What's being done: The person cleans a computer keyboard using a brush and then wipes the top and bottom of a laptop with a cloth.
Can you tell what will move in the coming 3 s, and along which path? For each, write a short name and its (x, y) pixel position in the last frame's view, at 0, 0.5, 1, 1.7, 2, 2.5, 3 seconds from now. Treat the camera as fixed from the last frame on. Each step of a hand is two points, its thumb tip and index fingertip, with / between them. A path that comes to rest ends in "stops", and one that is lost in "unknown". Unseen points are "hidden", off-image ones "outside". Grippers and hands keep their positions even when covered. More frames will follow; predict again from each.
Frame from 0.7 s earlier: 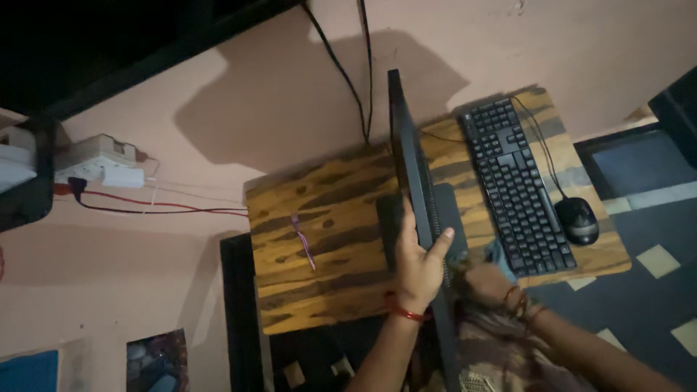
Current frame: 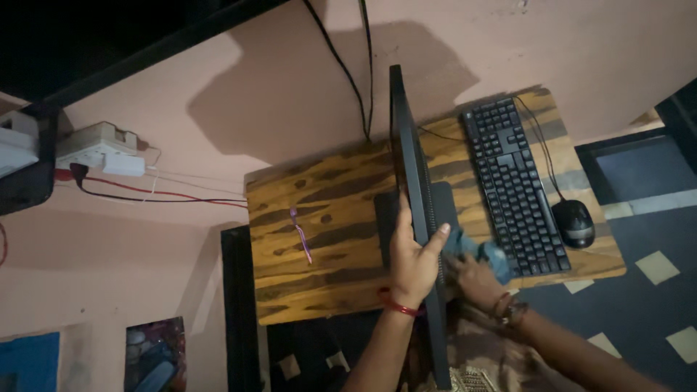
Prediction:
black computer monitor: (418, 223) (419, 226) (416, 223) (408, 221) (408, 217) (375, 188) (369, 169)
blue cleaning cloth: (479, 255) (469, 206) (472, 281) (463, 316) (470, 277) (481, 218) (490, 166)
left hand: (446, 227)/(413, 187) (448, 230)/(412, 190) (383, 200)/(375, 171) (390, 64)/(399, 47) (367, 69)/(371, 55) (271, 137)/(272, 129) (256, 191)/(257, 194)
right hand: (461, 278)/(452, 265) (442, 223)/(436, 210) (480, 275)/(470, 264) (425, 343)/(441, 339) (449, 328)/(458, 318) (509, 228)/(515, 218) (504, 149)/(532, 140)

